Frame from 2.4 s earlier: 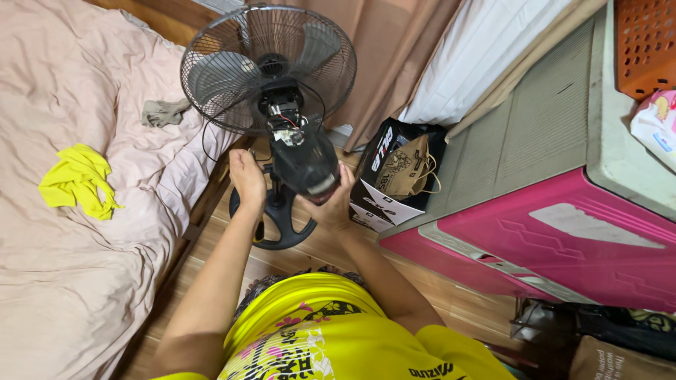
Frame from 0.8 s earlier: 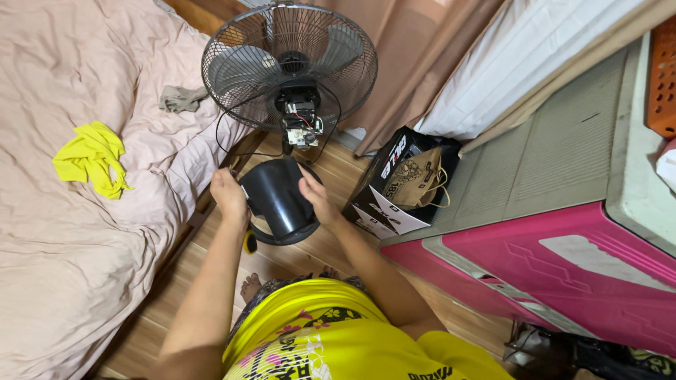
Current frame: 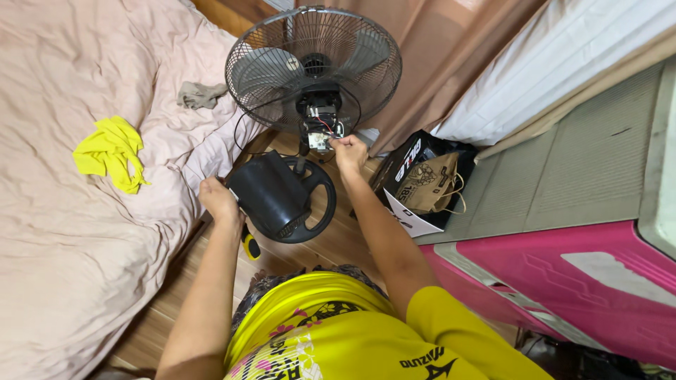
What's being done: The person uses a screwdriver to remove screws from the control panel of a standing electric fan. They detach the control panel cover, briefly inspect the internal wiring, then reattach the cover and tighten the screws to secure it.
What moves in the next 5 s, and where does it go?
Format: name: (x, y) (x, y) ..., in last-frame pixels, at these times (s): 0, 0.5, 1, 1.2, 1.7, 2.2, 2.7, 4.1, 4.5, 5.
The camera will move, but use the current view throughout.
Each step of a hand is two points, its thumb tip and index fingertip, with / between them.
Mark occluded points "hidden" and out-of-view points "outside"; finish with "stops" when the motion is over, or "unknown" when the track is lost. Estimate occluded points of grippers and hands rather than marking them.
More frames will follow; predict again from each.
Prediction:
black fan cover with red control panel: (268, 194) (266, 185) (270, 180) (277, 177) (291, 175) (290, 192) (297, 190) (300, 196) stops
yellow and black screwdriver: (249, 242) (239, 231) (245, 227) (255, 226) (256, 223) (225, 185) (226, 155) (231, 162) stops
left hand: (212, 178)/(221, 182) (213, 161)/(219, 164) (219, 158)/(226, 162) (224, 158)/(231, 161) (236, 147)/(242, 150) (273, 134)/(267, 135) (305, 132)/(294, 134) (306, 137)/(296, 140) stops
right hand: (331, 140)/(338, 143) (347, 142)/(349, 145) (342, 134)/(347, 138) (337, 115)/(345, 117) (330, 108)/(335, 108) (334, 130)/(334, 124) (339, 148)/(323, 152) (329, 138)/(334, 139) (337, 138)/(339, 139) (322, 145)/(334, 143)

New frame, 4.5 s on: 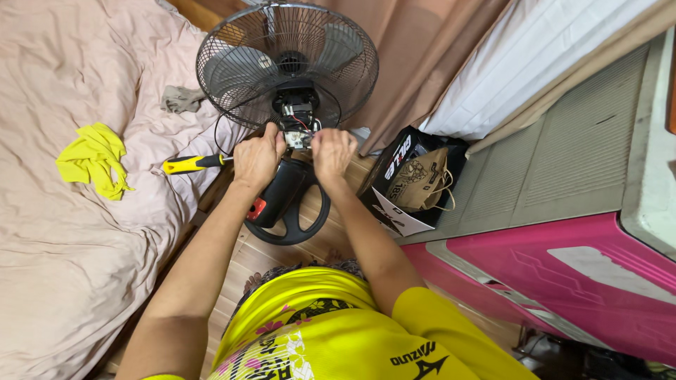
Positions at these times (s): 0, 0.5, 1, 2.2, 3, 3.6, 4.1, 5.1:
yellow and black screwdriver: (206, 161) (208, 163) (208, 165) (209, 164) (209, 169) (205, 178) (210, 184) (214, 185)
left hand: (281, 133)/(271, 138) (283, 135)/(273, 139) (281, 136)/(271, 140) (282, 135)/(272, 139) (282, 137)/(273, 140) (270, 137)/(262, 143) stops
right hand: (317, 135)/(320, 136) (302, 142)/(315, 140) (313, 137)/(318, 138) (319, 155)/(301, 148) (314, 145)/(298, 136) (334, 133)/(331, 126) (326, 133)/(317, 138) (316, 150)/(308, 149)

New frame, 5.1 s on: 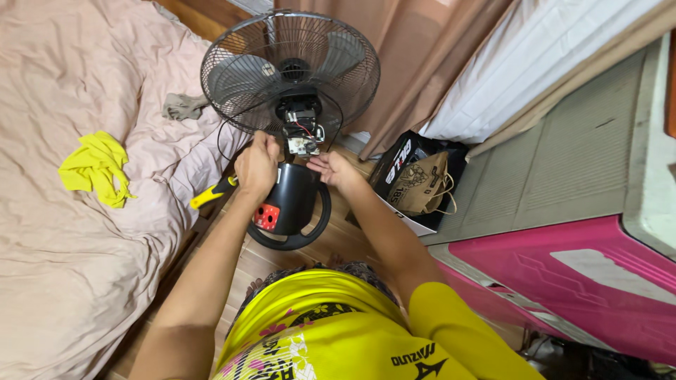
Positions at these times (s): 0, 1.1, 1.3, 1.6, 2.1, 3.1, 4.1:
black fan cover with red control panel: (287, 198) (308, 174) (310, 169) (312, 174) (303, 148) (302, 142) (298, 130)
yellow and black screwdriver: (220, 189) (236, 198) (235, 196) (243, 196) hidden hidden hidden
left hand: (272, 138)/(267, 143) (276, 124)/(268, 129) (277, 122)/(269, 127) (281, 125)/(276, 132) (245, 117)/(246, 122) (276, 141)/(275, 147) (275, 136)/(276, 143)
right hand: (319, 155)/(311, 154) (294, 220)/(319, 172) (297, 215)/(325, 172) (297, 213)/(335, 172) (287, 178)/(333, 148) (286, 170)/(330, 144) (285, 158)/(324, 137)

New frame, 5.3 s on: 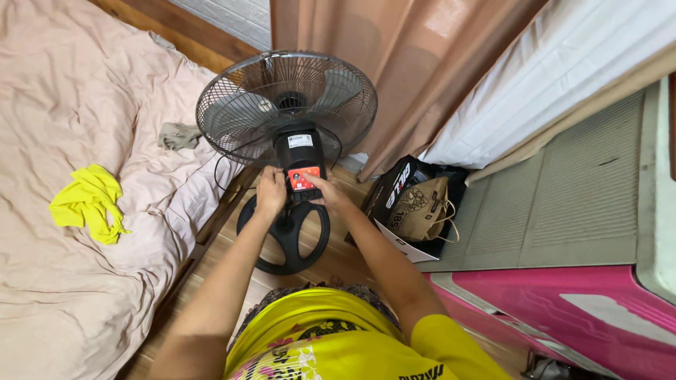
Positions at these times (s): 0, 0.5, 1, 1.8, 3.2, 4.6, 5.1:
left hand: (279, 171)/(279, 172) (282, 171)/(282, 174) (280, 173)/(282, 180) (283, 177)/(286, 182) (281, 193)/(286, 195) (297, 194)/(303, 197) (298, 196)/(303, 199)
right hand: (306, 175)/(307, 169) (310, 173)/(305, 175) (311, 172)/(302, 177) (326, 161)/(316, 161) (337, 186)/(310, 191) (327, 165)/(302, 176) (329, 185)/(323, 188)

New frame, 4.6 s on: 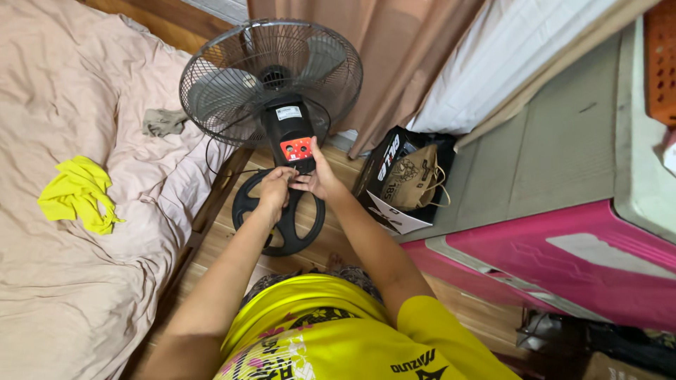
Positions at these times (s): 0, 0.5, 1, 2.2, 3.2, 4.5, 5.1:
yellow and black screwdriver: (268, 239) (272, 238) (277, 237) (281, 242) (313, 209) (318, 237) (315, 224)
left hand: (289, 171)/(295, 173) (290, 174)/(296, 176) (290, 173)/(296, 175) (297, 174)/(302, 183) (284, 149)/(294, 151) (299, 178)/(307, 176) (298, 165)/(306, 166)
right hand: (317, 139)/(293, 154) (321, 161)/(315, 165) (297, 181)/(299, 172) (304, 183)/(308, 182) (311, 213)/(312, 197) (313, 225)/(310, 215) (310, 211)/(307, 202)

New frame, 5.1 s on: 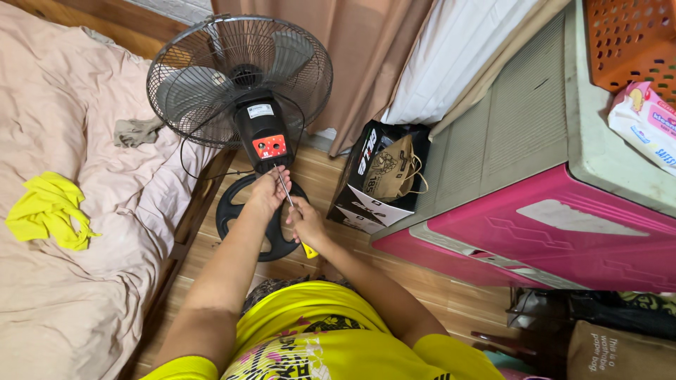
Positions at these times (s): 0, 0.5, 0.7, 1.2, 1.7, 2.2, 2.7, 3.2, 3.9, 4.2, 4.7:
left hand: (276, 167)/(284, 167) (276, 170)/(284, 169) (275, 170)/(283, 170) (278, 173)/(285, 172) (279, 171)/(285, 168) (281, 170)/(288, 167) (277, 170)/(284, 171) (275, 168)/(283, 169) (255, 167)/(261, 168) (264, 141)/(262, 146) (267, 139)/(256, 143)
right hand: (292, 209)/(288, 201) (292, 211)/(288, 201) (291, 213)/(288, 202) (293, 213)/(289, 202) (291, 210)/(285, 200) (297, 212)/(290, 197) (295, 212)/(287, 200) (297, 209)/(289, 195) (294, 212)/(287, 194) (292, 208)/(285, 194) (284, 202)/(278, 190)

